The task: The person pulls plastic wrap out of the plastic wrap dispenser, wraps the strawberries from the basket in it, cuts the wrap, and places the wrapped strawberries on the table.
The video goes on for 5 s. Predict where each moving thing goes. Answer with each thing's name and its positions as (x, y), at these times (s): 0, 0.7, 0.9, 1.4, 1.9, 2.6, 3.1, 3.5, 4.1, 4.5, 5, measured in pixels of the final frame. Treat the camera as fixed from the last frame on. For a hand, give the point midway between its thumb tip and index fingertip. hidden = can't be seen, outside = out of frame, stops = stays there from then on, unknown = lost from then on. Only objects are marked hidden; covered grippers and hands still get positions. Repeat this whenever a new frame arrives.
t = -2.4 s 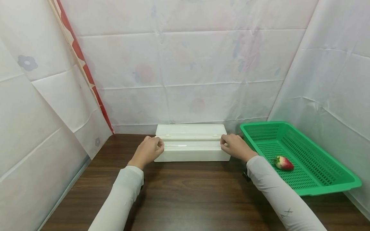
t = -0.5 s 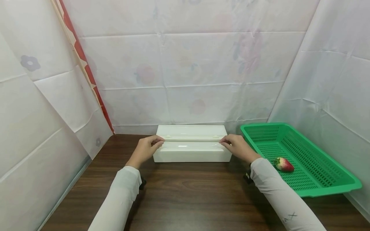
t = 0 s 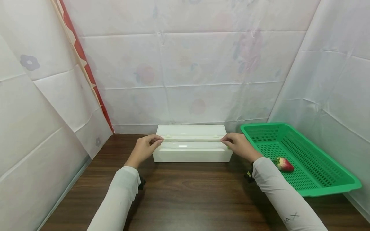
clear plastic wrap sheet: (192, 143) (192, 142) (192, 141) (192, 141) (193, 141) (192, 139) (192, 138) stops
left hand: (157, 141) (156, 139) (156, 138) (155, 137) (156, 137) (155, 135) (155, 133) (154, 132) (153, 131) stops
right hand: (217, 143) (218, 140) (218, 139) (218, 138) (219, 137) (220, 135) (220, 134) (221, 133) (222, 131) stops

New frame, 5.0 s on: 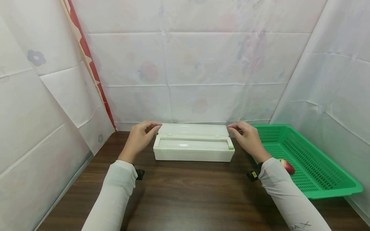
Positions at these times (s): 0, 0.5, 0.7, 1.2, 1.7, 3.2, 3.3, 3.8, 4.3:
right hand: (225, 130) (225, 129) (225, 129) (226, 129) (227, 128) (230, 125) stops

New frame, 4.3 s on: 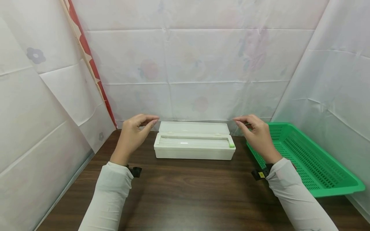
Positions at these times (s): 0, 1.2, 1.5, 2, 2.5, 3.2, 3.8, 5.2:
left hand: (152, 120) (150, 118) (149, 118) (149, 117) (148, 116) (148, 115) (147, 114) (145, 112)
right hand: (232, 122) (233, 120) (234, 120) (234, 119) (235, 119) (235, 117) (237, 117) (240, 114)

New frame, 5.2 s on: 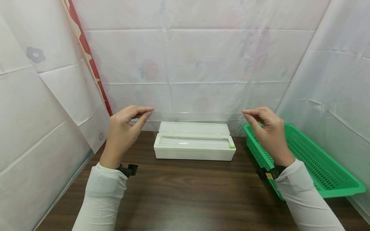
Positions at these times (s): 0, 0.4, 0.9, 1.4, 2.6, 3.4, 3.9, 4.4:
left hand: (146, 112) (145, 111) (144, 110) (143, 109) (143, 106) (141, 106) (141, 107) (140, 112)
right hand: (241, 115) (242, 114) (242, 113) (243, 111) (247, 109) (248, 109) (249, 110) (251, 115)

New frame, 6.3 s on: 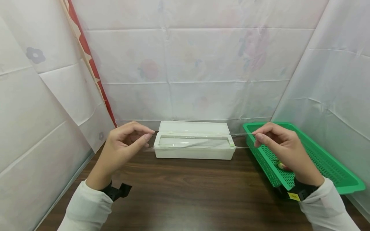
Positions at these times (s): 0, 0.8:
clear plastic wrap sheet: (199, 142) (198, 156)
left hand: (145, 137) (153, 150)
right hand: (253, 137) (241, 148)

